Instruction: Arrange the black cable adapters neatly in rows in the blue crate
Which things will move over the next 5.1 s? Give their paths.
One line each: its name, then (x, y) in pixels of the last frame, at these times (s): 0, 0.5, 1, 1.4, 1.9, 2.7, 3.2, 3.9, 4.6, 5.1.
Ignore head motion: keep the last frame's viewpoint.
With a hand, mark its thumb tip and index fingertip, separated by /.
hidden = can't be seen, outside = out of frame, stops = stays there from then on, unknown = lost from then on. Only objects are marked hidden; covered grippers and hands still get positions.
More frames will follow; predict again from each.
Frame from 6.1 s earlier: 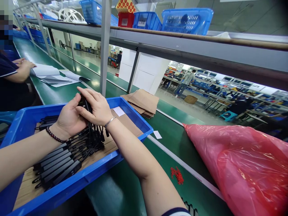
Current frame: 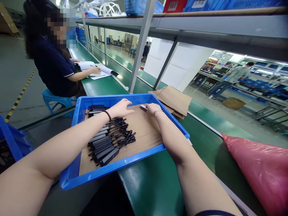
white paper slip: (144, 107) (130, 105) (133, 109) stops
left hand: (134, 111)/(132, 104) (127, 106)/(128, 102) (129, 111)/(131, 105) (128, 112)/(130, 105) (127, 110)/(131, 103) stops
right hand: (147, 112)/(146, 108) (141, 108)/(137, 101) (141, 108)/(140, 109) (141, 109)/(141, 108) (142, 109)/(141, 108) (141, 110)/(140, 106) stops

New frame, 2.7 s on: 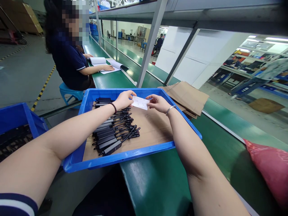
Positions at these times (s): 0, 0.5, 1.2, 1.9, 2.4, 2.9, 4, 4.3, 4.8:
right hand: (148, 105)/(146, 100) (148, 106)/(145, 100) (148, 106)/(145, 100) (149, 106)/(145, 101) (149, 107)/(145, 100) (149, 107)/(145, 100) (144, 113)/(145, 94) (144, 112)/(144, 95) (144, 110)/(144, 97)

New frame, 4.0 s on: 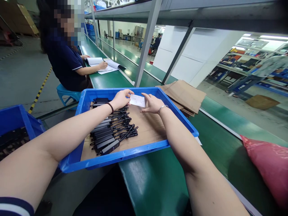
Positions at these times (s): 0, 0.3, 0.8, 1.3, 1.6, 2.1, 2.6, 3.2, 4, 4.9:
right hand: (142, 112)/(142, 93) (141, 111)/(142, 95) (141, 109)/(142, 96) (142, 109)/(142, 99) (142, 109)/(144, 102) stops

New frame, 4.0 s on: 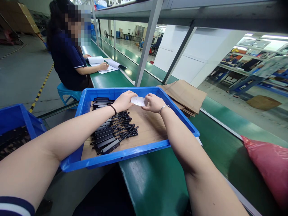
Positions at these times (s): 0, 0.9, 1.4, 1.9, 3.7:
white paper slip: (138, 101) (138, 101) (150, 88) (218, 146) (192, 148)
bundle of black cable adapters: (102, 102) (102, 102) (102, 102) (102, 102) (110, 111)
left hand: (132, 103)/(138, 97) (132, 103)/(139, 95) (133, 104)/(137, 91) (139, 104)/(141, 96) (118, 74)/(117, 74)
right hand: (142, 108)/(145, 102) (142, 108)/(146, 103) (154, 99)/(160, 96) (216, 147)/(220, 147) (99, 104)/(101, 98)

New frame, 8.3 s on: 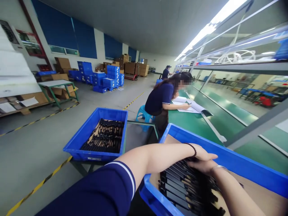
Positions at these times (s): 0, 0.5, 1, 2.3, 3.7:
bundle of black cable adapters: hidden (239, 163) outside outside outside

